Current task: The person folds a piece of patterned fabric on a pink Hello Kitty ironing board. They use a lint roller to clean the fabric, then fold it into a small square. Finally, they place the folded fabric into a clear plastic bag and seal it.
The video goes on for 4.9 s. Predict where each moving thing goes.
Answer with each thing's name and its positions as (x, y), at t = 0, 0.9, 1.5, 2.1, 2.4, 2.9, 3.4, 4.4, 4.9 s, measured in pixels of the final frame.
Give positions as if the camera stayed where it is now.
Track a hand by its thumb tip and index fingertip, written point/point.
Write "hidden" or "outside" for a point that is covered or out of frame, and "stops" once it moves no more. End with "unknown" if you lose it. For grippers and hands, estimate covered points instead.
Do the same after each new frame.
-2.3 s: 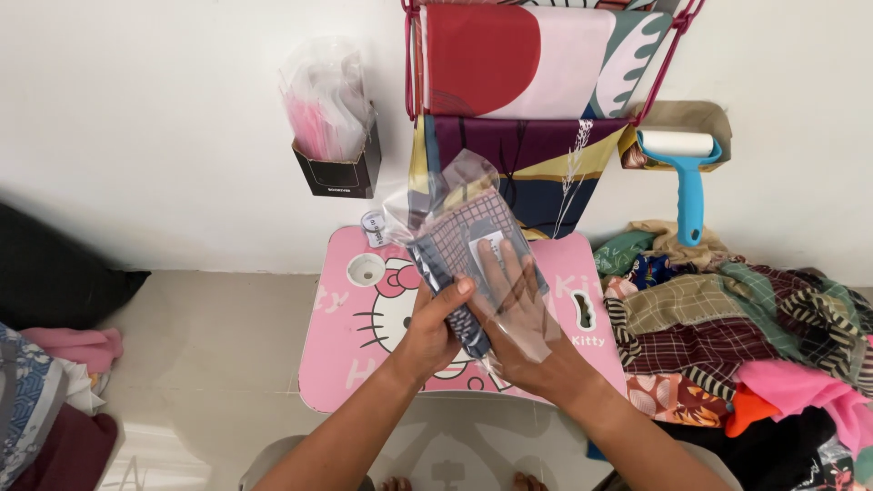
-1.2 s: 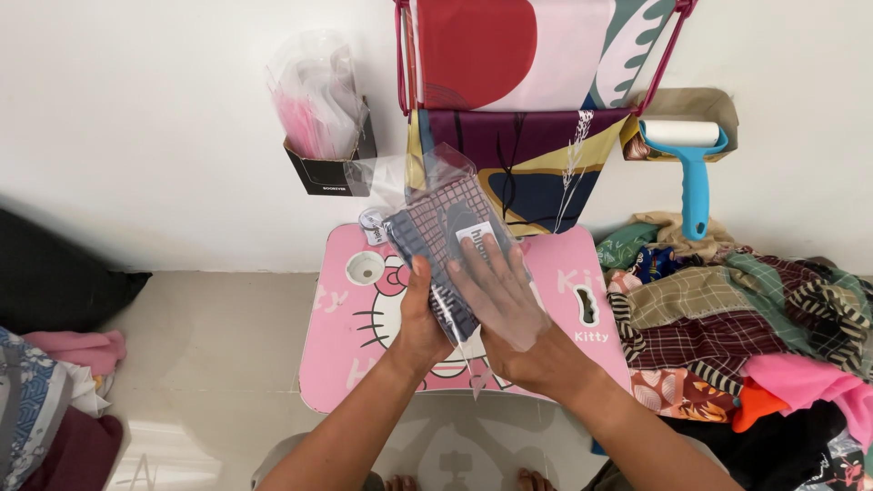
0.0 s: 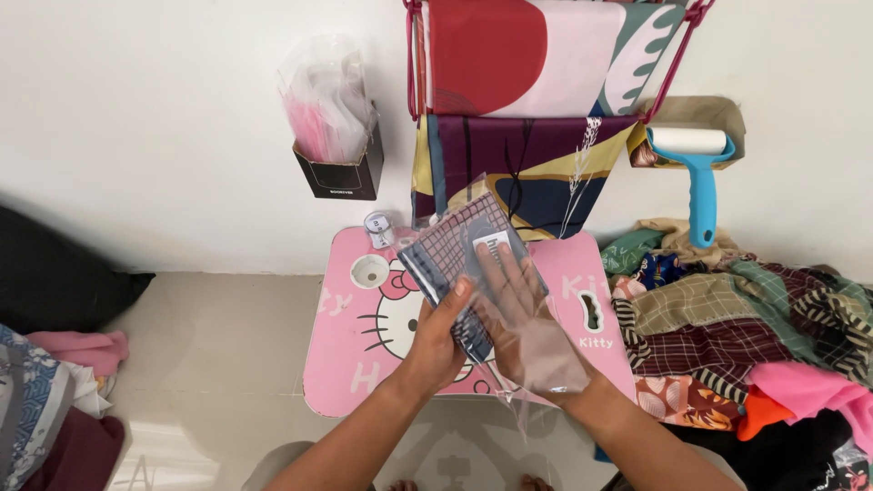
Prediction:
folded plaid fabric with white label: (472, 270) (466, 277) (473, 287) (467, 282) (465, 284) (469, 284) (473, 290) stops
clear plastic bag: (488, 297) (493, 315) (496, 318) (492, 314) (491, 314) (494, 318) stops
left hand: (467, 279)/(482, 243) (431, 263)/(464, 251) (430, 260)/(480, 253) (430, 256)/(469, 247) (434, 254)/(473, 253) (427, 258)/(454, 259) (454, 275)/(462, 268) (443, 269)/(463, 264) (440, 268)/(464, 266)
right hand: (488, 324)/(459, 292) (500, 336)/(457, 290) (484, 349)/(469, 300) (504, 341)/(487, 274) (491, 361)/(458, 307) (500, 336)/(460, 309) (507, 345)/(460, 317) (499, 339)/(474, 317) (531, 343)/(488, 315)

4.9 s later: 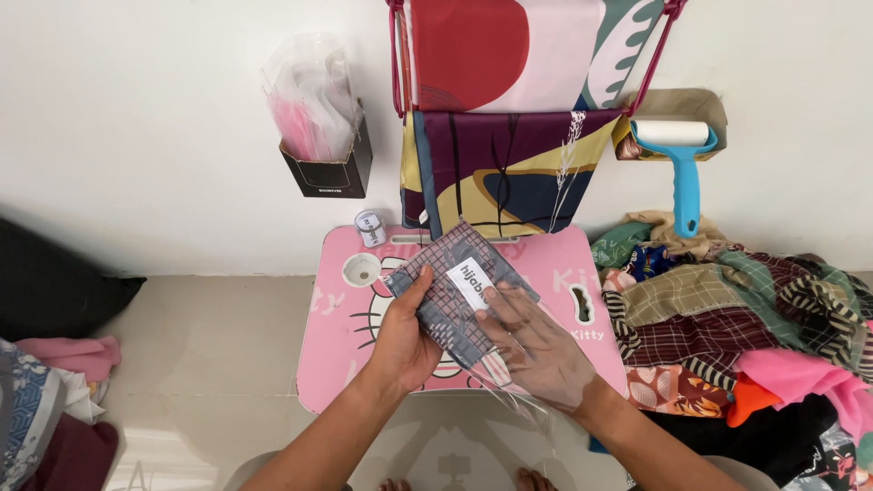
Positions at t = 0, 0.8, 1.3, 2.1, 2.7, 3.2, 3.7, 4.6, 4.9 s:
folded plaid fabric with white label: (461, 289) (458, 292) (460, 294) (414, 263) (462, 261) (492, 304) (485, 303) (485, 311) (487, 300)
clear plastic bag: (487, 318) (483, 319) (483, 320) (451, 271) (497, 257) (501, 255) (491, 255) (492, 266) (490, 264)
left hand: (429, 265)/(453, 264) (431, 270)/(447, 267) (447, 277)/(452, 273) (379, 257)/(397, 238) (351, 269)/(428, 256) (454, 279)/(454, 254) (447, 272)/(446, 251) (445, 268)/(446, 259) (442, 268)/(444, 264)
right hand: (520, 338)/(477, 311) (503, 344)/(468, 312) (480, 362)/(459, 323) (491, 455)/(471, 382) (501, 293)/(492, 276) (537, 287)/(530, 245) (540, 275)/(534, 254) (543, 265)/(546, 267) (542, 272)/(547, 271)

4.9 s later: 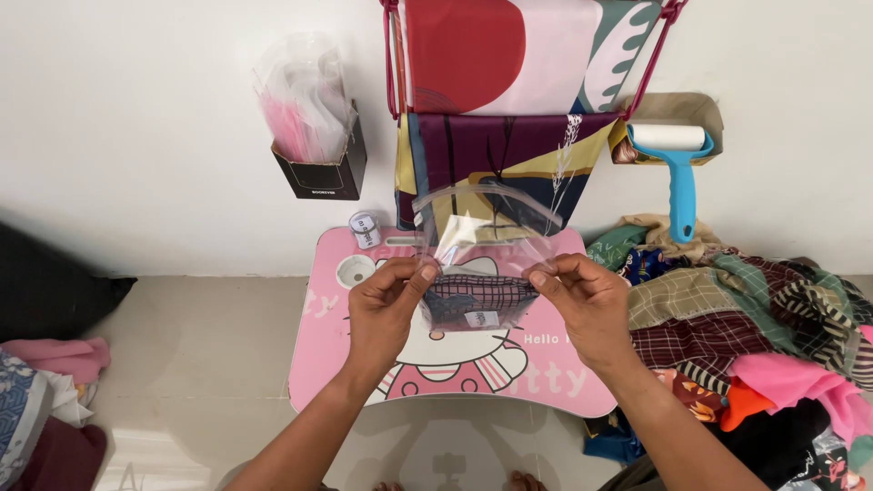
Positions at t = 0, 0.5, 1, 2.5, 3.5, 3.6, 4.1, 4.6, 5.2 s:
folded plaid fabric with white label: (477, 303) (478, 307) (470, 320) (472, 312) (472, 319) (472, 320) (470, 326) stops
clear plastic bag: (482, 266) (478, 274) (471, 288) (475, 287) (472, 301) (472, 307) (470, 314) (469, 322) (473, 326)
left hand: (432, 270)/(434, 266) (432, 267)/(427, 263) (437, 270)/(430, 273) (436, 284)/(435, 283) (433, 290)/(432, 298) (434, 291)/(430, 303) (428, 305)/(424, 315) (430, 312)/(421, 325) (453, 340)/(459, 310)
right hand: (533, 275)/(539, 274) (529, 278)/(538, 275) (512, 289)/(519, 285) (515, 297)/(517, 293) (516, 297)/(520, 295) (516, 298)/(520, 295) (515, 308)/(517, 287) (508, 327)/(508, 312) (504, 338)/(507, 314)

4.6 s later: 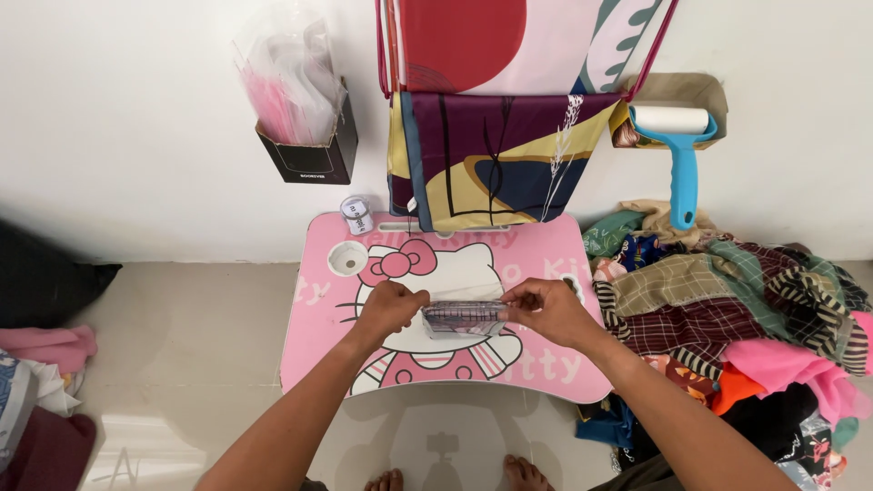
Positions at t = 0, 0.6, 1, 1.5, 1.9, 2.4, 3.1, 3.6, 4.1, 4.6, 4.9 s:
left hand: (425, 300)/(415, 314) (448, 329)/(454, 299) (449, 316)/(438, 302) (455, 285)/(444, 295) (456, 304)/(451, 312) (454, 327)/(425, 343) (456, 308)/(449, 277) stops
right hand: (503, 316)/(504, 300) (500, 327)/(503, 302) (488, 316)/(491, 304) (497, 280)/(499, 281) (485, 294)/(498, 277) (484, 316)/(495, 292) (444, 329)/(464, 277) stops

